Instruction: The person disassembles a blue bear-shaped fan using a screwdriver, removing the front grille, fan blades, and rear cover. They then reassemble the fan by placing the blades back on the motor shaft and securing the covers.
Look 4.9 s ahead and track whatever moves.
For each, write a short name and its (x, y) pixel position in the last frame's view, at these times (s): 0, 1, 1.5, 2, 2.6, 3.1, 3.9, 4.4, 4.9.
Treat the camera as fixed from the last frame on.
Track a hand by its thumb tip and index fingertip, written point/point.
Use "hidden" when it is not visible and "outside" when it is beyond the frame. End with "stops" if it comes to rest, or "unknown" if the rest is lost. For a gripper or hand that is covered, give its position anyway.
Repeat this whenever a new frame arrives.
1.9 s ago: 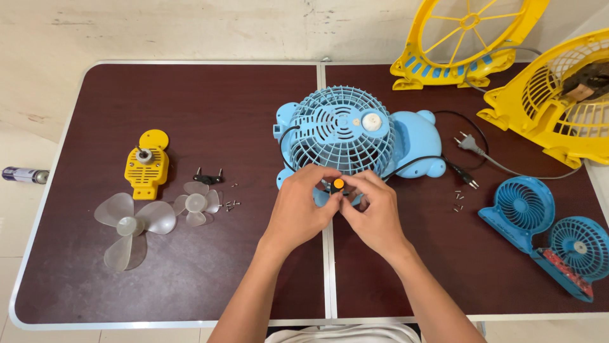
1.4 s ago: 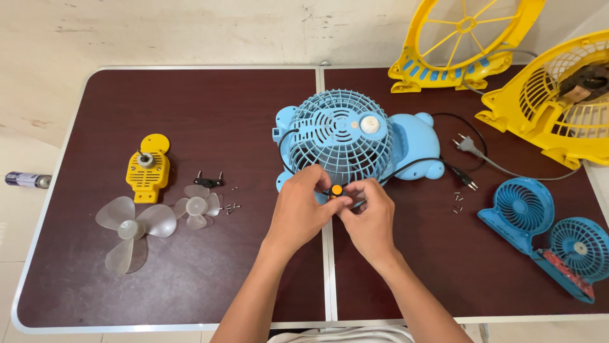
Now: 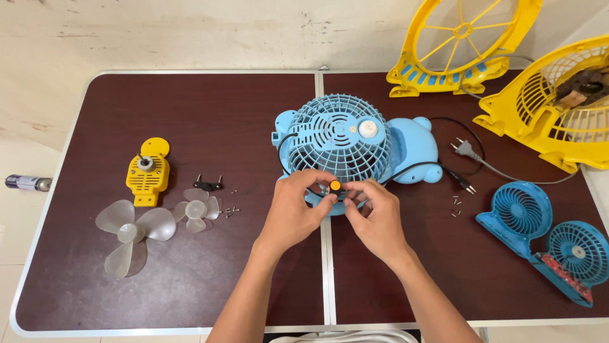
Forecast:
left hand: (334, 195)/(334, 178) (332, 199)/(335, 183) (332, 201)/(335, 186) (328, 199)/(341, 184) (342, 205)/(335, 184) (338, 198)/(331, 180) (333, 201)/(344, 179) (347, 203)/(323, 192) (335, 195)/(335, 177)

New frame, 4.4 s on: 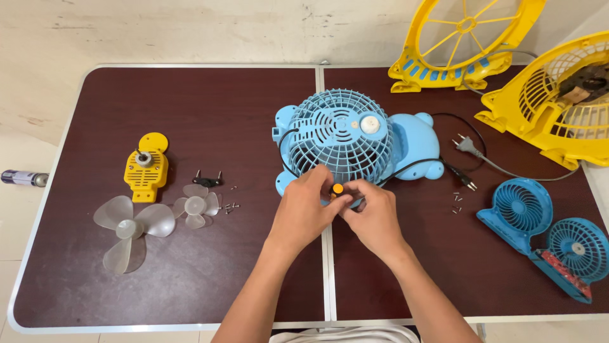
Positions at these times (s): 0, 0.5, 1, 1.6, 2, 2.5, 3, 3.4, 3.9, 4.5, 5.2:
left hand: (349, 199)/(325, 188) (337, 191)/(337, 173) (351, 199)/(334, 186) (336, 194)/(336, 175) (336, 194)/(337, 175) (340, 196)/(331, 184) (343, 199)/(343, 180) (344, 197)/(333, 186) (348, 200)/(333, 188) (339, 197)/(334, 178) (340, 190)/(331, 175)

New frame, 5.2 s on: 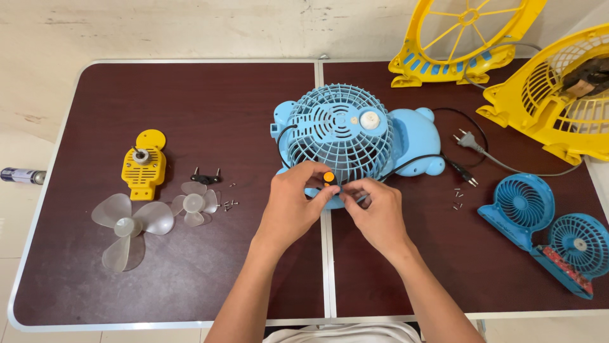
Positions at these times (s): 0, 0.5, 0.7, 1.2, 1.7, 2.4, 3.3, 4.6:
orange and black screwdriver: (329, 180) (337, 177) (351, 176) (438, 175) (466, 183) (448, 167) (362, 171) (288, 170)
light blue bear-shaped fan: (350, 140) (350, 140) (350, 140) (350, 140) (350, 140) (350, 140) (346, 141) (317, 155)
black power cord with plug: (411, 160) (411, 160) (411, 160) (411, 160) (411, 160) (411, 160) (407, 145) (372, 131)
small metal screw: hidden hidden (359, 193) (457, 198) (463, 196) hidden hidden hidden
left hand: (337, 187)/(328, 173) (343, 182)/(333, 167) (357, 182)/(347, 165) (443, 180)/(439, 161) (470, 187)/(469, 171) (452, 174)/(456, 155) (379, 192)/(364, 159) (288, 177)/(292, 163)
right hand: (343, 196)/(344, 189) (341, 204)/(348, 191) (360, 198)/(363, 193) (460, 200)/(458, 190) (463, 203)/(467, 193) (451, 188)/(457, 171) (411, 149)/(410, 137) (372, 136)/(367, 124)

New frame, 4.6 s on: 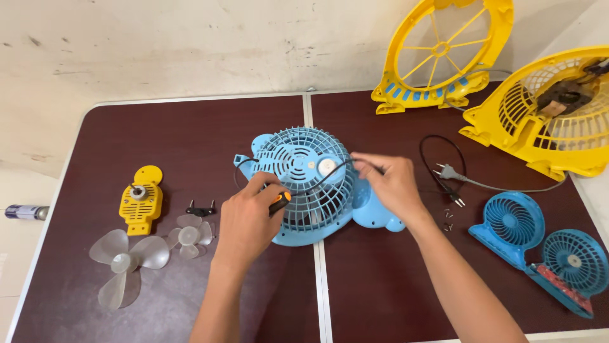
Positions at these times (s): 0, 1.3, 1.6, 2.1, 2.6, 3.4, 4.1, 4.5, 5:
orange and black screwdriver: (280, 202) (371, 207) (382, 207) (390, 210) (392, 213) (390, 213) (396, 212) stops
black power cord with plug: (360, 160) (394, 195) stops
left hand: (280, 208)/(284, 195) (376, 218)/(379, 194) (385, 217)/(387, 198) (392, 220)/(395, 202) (385, 224)/(403, 206) (395, 221)/(404, 207) (395, 220)/(407, 200) (402, 223)/(387, 205) (392, 224)/(394, 209)
right hand: (360, 165)/(355, 153) (387, 211)/(381, 203) (384, 227)/(382, 212) (381, 229)/(382, 212) (379, 230)/(381, 211) (380, 226)/(379, 212) (381, 223)/(382, 208) (380, 227)/(388, 214) (386, 226)/(385, 210)

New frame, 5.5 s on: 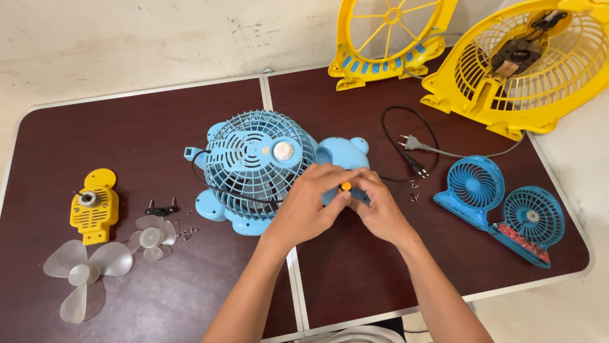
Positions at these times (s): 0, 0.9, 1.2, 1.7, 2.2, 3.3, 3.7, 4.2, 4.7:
left hand: (347, 197)/(358, 172) (349, 194)/(348, 178) (358, 198)/(340, 181) (350, 197)/(342, 183) (349, 195)/(351, 174) (344, 196)/(356, 177) (355, 199)/(337, 183) (352, 197)/(337, 181) (343, 196)/(351, 177)

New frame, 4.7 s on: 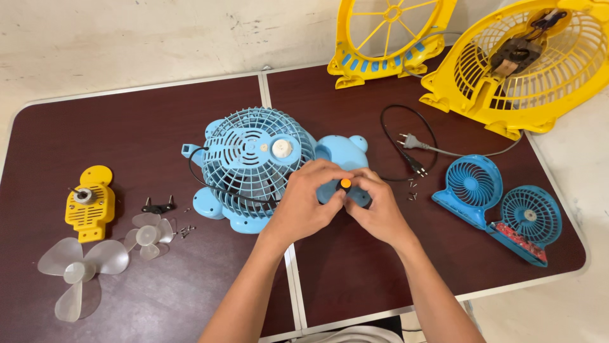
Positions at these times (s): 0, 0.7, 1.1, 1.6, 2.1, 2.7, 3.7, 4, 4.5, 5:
orange and black screwdriver: (345, 185) (348, 184) (345, 186) (344, 186) (345, 184) (341, 182) (362, 177) (395, 184) (408, 184) (398, 181)
small metal screw: hidden hidden hidden hidden hidden hidden (382, 199) (418, 195) stops
left hand: (343, 195)/(351, 176) (342, 194)/(354, 173) (350, 195)/(336, 178) (351, 197)/(339, 181) (349, 196)/(342, 181) (347, 192)/(336, 175) (364, 178)/(355, 165) (399, 186)/(390, 174) (412, 187)/(405, 174) (402, 184)/(395, 172)
right hand: (343, 200)/(342, 187) (344, 200)/(339, 187) (340, 202)/(344, 186) (340, 203)/(345, 188) (340, 203)/(344, 184) (356, 203)/(351, 187) (384, 203)/(386, 197) (424, 199)/(423, 189) (421, 198)/(424, 190) (420, 196)/(426, 195)

